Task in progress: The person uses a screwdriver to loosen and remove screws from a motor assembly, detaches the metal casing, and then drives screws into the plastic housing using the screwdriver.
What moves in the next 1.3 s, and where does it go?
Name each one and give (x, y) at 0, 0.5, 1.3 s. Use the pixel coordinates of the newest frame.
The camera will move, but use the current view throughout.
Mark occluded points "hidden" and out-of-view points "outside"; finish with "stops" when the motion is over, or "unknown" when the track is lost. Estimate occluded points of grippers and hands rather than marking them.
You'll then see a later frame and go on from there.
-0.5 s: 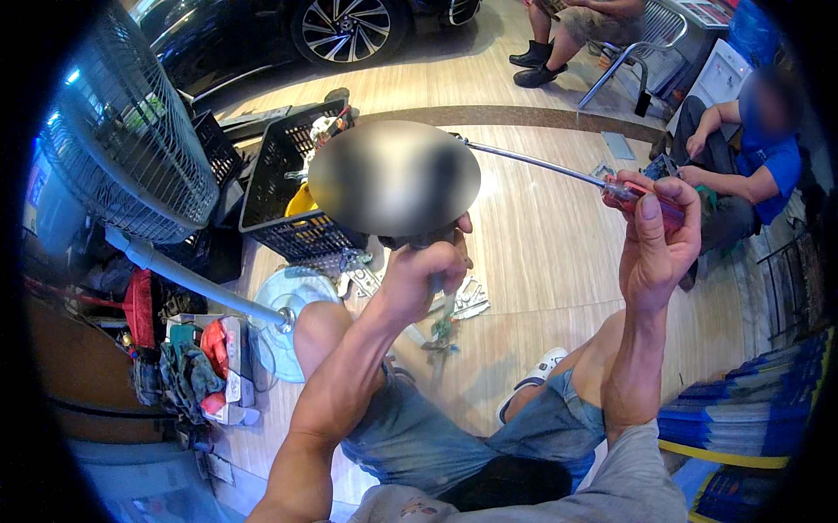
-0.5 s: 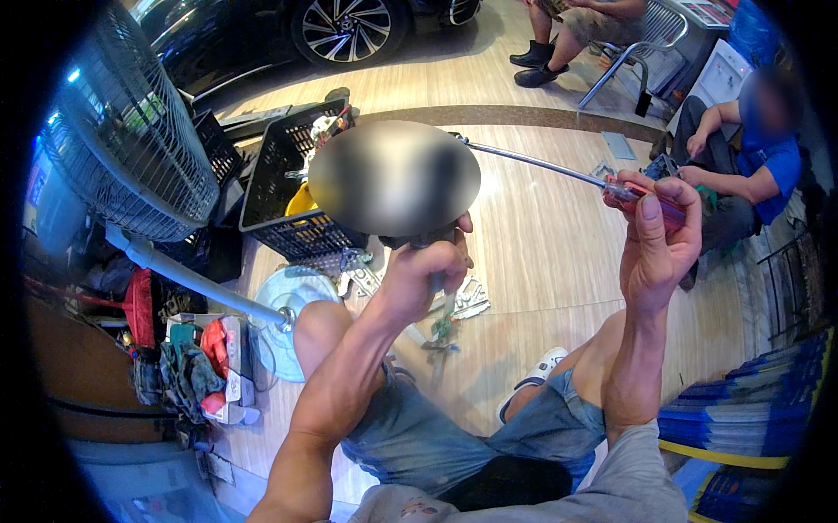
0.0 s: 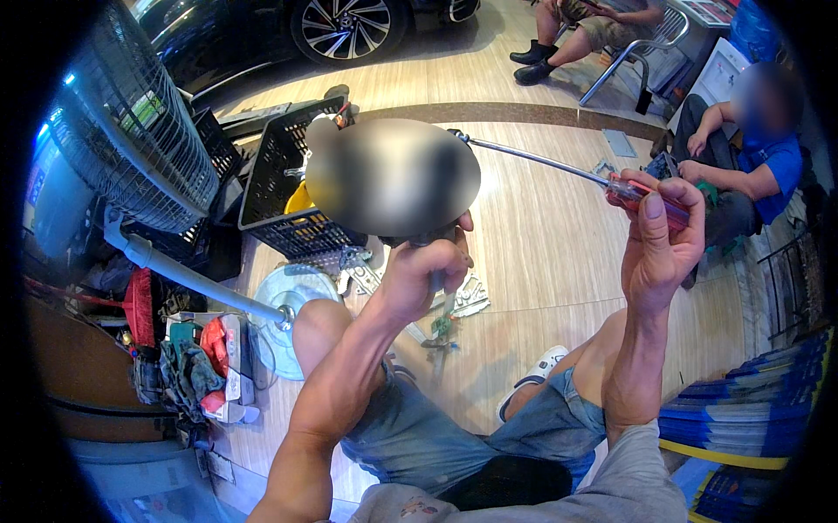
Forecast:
black motor assembly: (436, 192) (438, 195) (452, 208)

